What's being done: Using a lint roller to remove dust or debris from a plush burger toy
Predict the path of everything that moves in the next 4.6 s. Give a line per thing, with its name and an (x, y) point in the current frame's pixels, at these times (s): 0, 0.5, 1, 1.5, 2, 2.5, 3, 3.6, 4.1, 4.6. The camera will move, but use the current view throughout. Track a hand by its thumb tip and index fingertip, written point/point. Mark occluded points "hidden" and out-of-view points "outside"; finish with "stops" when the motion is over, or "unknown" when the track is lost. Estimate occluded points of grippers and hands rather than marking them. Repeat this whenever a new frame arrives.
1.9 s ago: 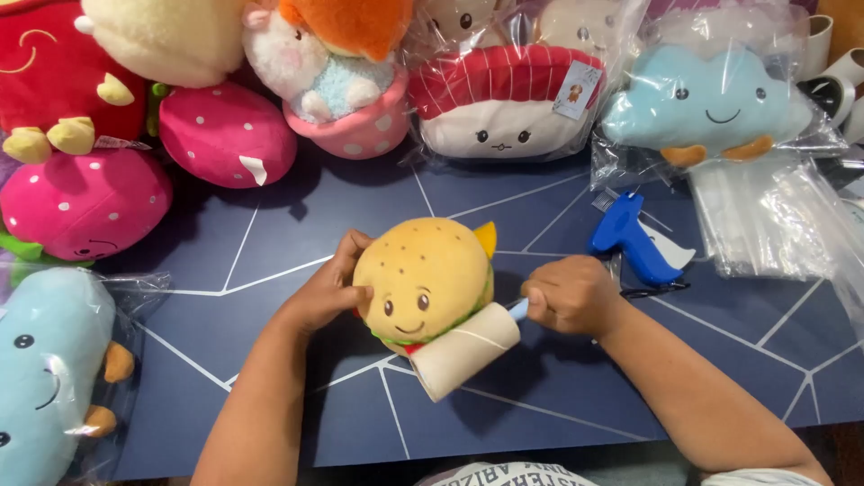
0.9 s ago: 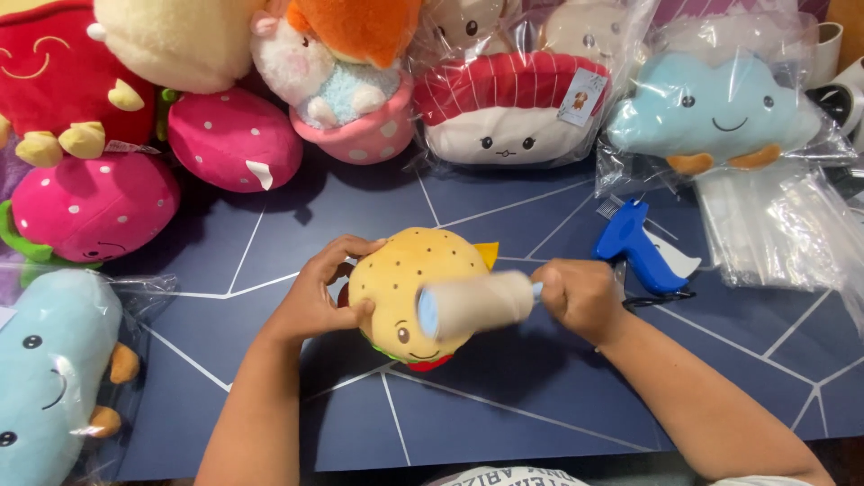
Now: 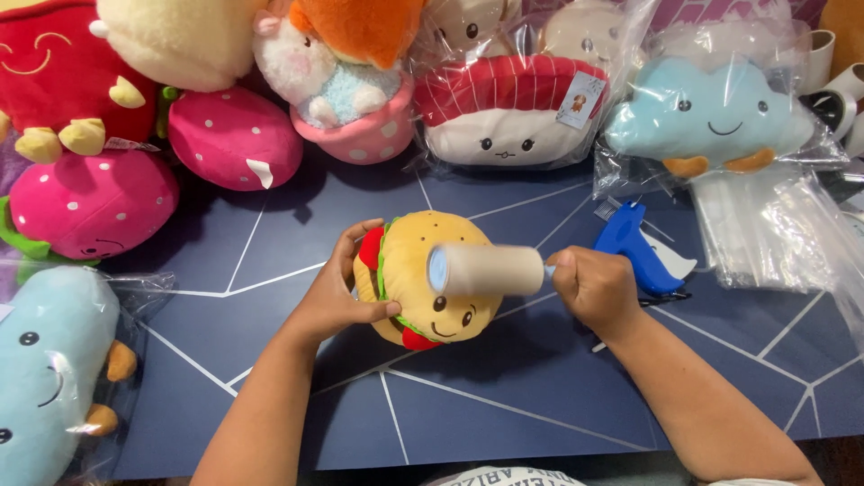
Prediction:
plush burger toy: (427, 279) (428, 305) (425, 298) (429, 288) (430, 295) (428, 292) (423, 281) stops
lint roller with light blue handle: (490, 270) (494, 263) (490, 338) (502, 271) (500, 317) (499, 277) (495, 286) (492, 244) (489, 228) (490, 224)
left hand: (398, 316)/(379, 225) (396, 333)/(386, 221) (394, 333)/(386, 214) (411, 315)/(401, 227) (410, 331)/(404, 233) (416, 325)/(404, 230) (417, 342)/(404, 250) (419, 338)/(416, 260) (416, 334)/(410, 260) (414, 339)/(407, 266)
right hand: (563, 251)/(556, 280) (558, 251)/(558, 282) (542, 283)/(539, 300) (560, 254)/(559, 282) (549, 272)/(540, 293) (566, 255)/(565, 283) (564, 259)/(565, 288) (557, 242)/(562, 282) (552, 238)/(557, 274) (545, 237)/(551, 282)

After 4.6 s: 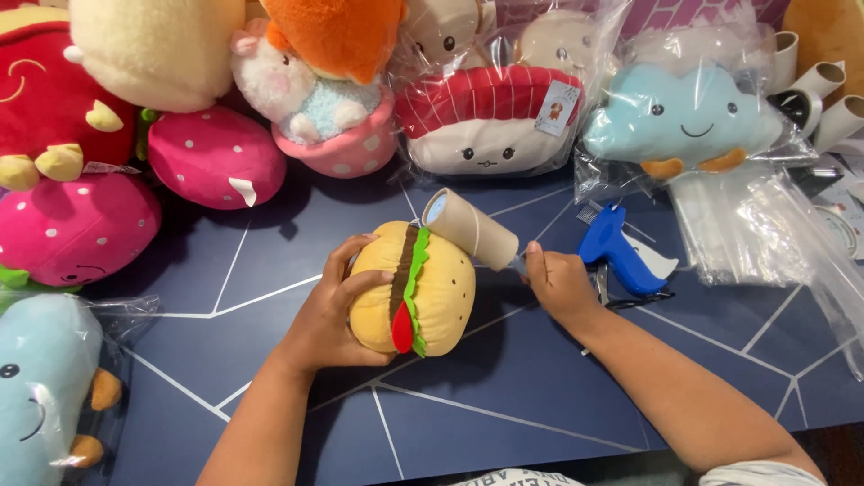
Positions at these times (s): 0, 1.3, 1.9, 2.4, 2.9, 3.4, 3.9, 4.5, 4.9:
plush burger toy: (412, 288) (402, 275) (407, 283) (409, 279) (409, 280) (416, 318) (419, 316) (395, 289) (403, 288)
lint roller with light blue handle: (474, 231) (455, 312) (470, 267) (465, 313) (476, 281) (469, 247) (466, 307) (465, 292) (477, 267)
left hand: (403, 349)/(392, 277) (399, 337)/(369, 258) (403, 341)/(369, 256) (383, 298)/(368, 243) (374, 278)/(381, 247) (380, 362)/(377, 244) (379, 371)/(379, 239) (373, 333)/(359, 250) (382, 334)/(367, 254)
right hand: (528, 242)/(537, 286) (516, 273)/(515, 305) (529, 262)/(519, 288) (529, 274)/(516, 301) (533, 258)/(530, 290) (531, 250)/(538, 284) (527, 273)/(523, 303) (527, 267)/(523, 291) (537, 253)/(533, 283)

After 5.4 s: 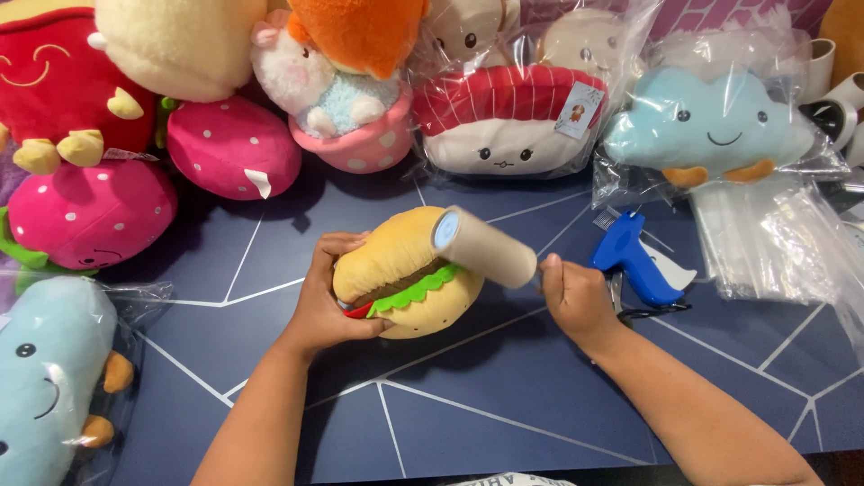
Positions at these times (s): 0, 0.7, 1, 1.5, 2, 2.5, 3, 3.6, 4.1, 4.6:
plush burger toy: (408, 273) (423, 279) (427, 282) (419, 264) (405, 272) (432, 293) (432, 291) (436, 314) (431, 294) (426, 299)
lint roller with light blue handle: (487, 248) (493, 239) (497, 244) (496, 238) (490, 244) (501, 241) (482, 303) (488, 250) (496, 234) (488, 248)
left hand: (390, 320)/(358, 250) (403, 335)/(366, 261) (411, 339)/(377, 262) (391, 320)/(391, 291) (394, 331)/(361, 221) (427, 363)/(405, 248) (426, 361)/(407, 252) (412, 347)/(392, 238) (359, 273)/(384, 238) (396, 310)/(392, 228)
right hand: (547, 260)/(540, 285) (554, 249)/(548, 278) (557, 254)/(548, 282) (559, 249)/(562, 288) (557, 248)/(559, 285) (568, 246)/(560, 280) (543, 276)/(546, 298) (552, 251)/(558, 288) (556, 245)/(563, 287) (545, 253)/(544, 293)

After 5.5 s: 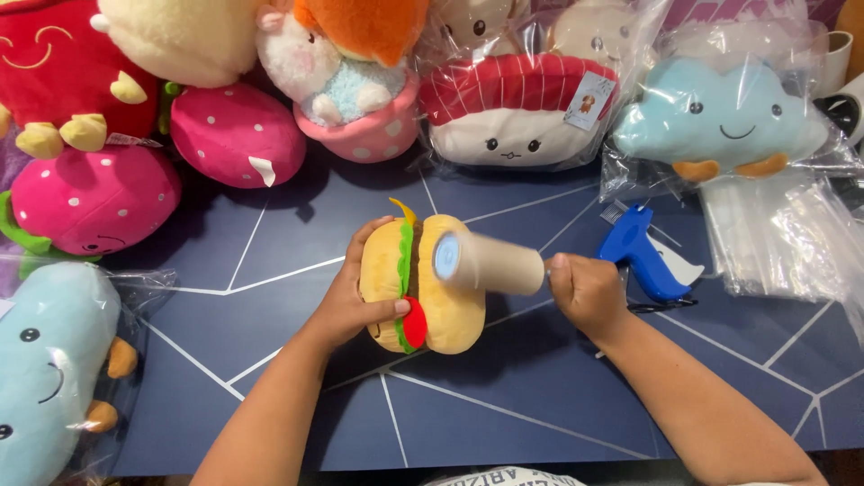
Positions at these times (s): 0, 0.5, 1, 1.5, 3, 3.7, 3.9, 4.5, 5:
plush burger toy: (421, 283) (412, 271) (413, 277) (412, 265) (412, 246) (420, 259) (433, 275) (427, 295) (426, 313)
lint roller with light blue handle: (491, 265) (465, 334) (471, 315) (477, 248) (452, 317) (535, 200) (529, 227) (485, 262) (485, 258)
left hand: (411, 311)/(387, 218) (392, 282)/(373, 208) (367, 278)/(382, 217) (361, 257)/(393, 239) (382, 270)/(348, 230) (385, 281)/(368, 207) (394, 295)/(386, 216) (392, 314)/(393, 245) (386, 340)/(395, 244)
right hand: (552, 258)/(554, 285) (530, 285)/(531, 307) (526, 274)/(524, 299) (536, 253)/(534, 281) (515, 276)/(533, 313) (564, 245)/(529, 279) (506, 292)/(512, 282) (546, 260)/(547, 292) (547, 261)/(552, 295)

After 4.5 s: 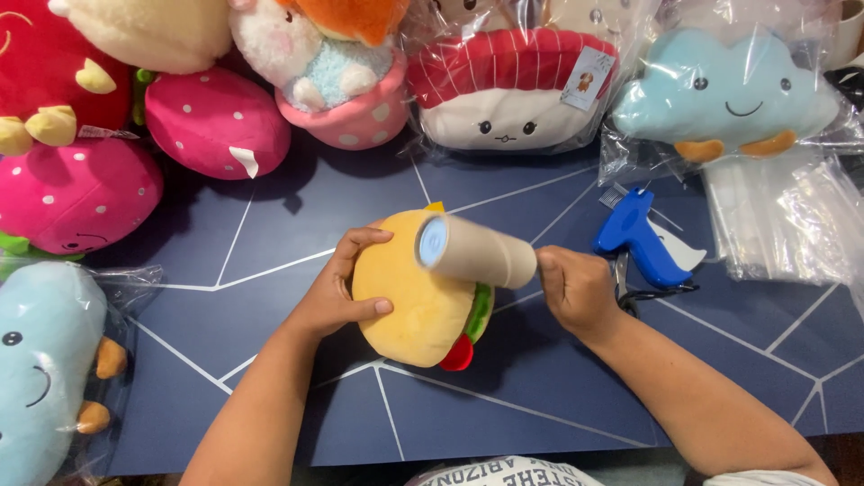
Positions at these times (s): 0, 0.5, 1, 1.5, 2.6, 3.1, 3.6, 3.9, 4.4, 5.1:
plush burger toy: (420, 288) (419, 307) (412, 291) (390, 274) (399, 258) (399, 262) (398, 286) (405, 288) (413, 278) (423, 281)
lint roller with light blue handle: (479, 252) (479, 247) (476, 251) (469, 254) (439, 338) (455, 308) (454, 353) (477, 242) (471, 292) (461, 293)
left hand: (384, 308)/(384, 236) (377, 335)/(386, 236) (353, 285)/(380, 261) (340, 262)/(355, 203) (348, 253)/(346, 225) (345, 265)/(365, 209) (354, 277)/(375, 217) (359, 277)/(384, 216) (375, 265)/(387, 207) (386, 268)/(397, 224)
right hand: (542, 249)/(544, 281) (543, 250)/(549, 284) (540, 248)/(543, 285) (528, 256)/(539, 286) (495, 293)/(520, 316) (508, 271)/(528, 306) (506, 291)/(526, 317) (535, 250)/(543, 284) (532, 269)/(550, 296) (536, 276)/(553, 300)

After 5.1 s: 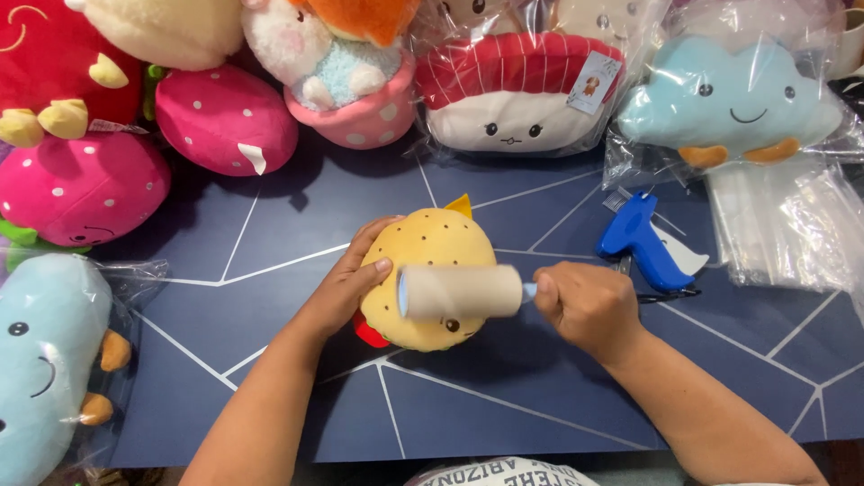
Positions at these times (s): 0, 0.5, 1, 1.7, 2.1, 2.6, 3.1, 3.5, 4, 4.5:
plush burger toy: (427, 279) (438, 317) (430, 321) (431, 318) (400, 309) (409, 317) (414, 313) (418, 314) (415, 305) (416, 307)
lint roller with light blue handle: (464, 292) (488, 249) (492, 250) (489, 255) (485, 319) (473, 245) (528, 259) (479, 242) (473, 282) (477, 240)
left hand: (391, 265)/(402, 222) (406, 311)/(426, 247) (391, 294)/(415, 254) (385, 305)/(388, 259) (345, 296)/(372, 232) (347, 316)/(385, 241) (353, 313)/(384, 238) (361, 319)/(386, 241) (358, 316)/(374, 242) (362, 318)/(377, 246)
right hand: (540, 276)/(555, 301) (564, 254)/(573, 287) (556, 244)/(572, 286) (544, 255)/(542, 305) (530, 267)/(550, 303) (529, 248)/(544, 294) (580, 248)/(581, 293) (545, 252)/(564, 295) (536, 271)/(545, 319) (540, 248)/(550, 295)

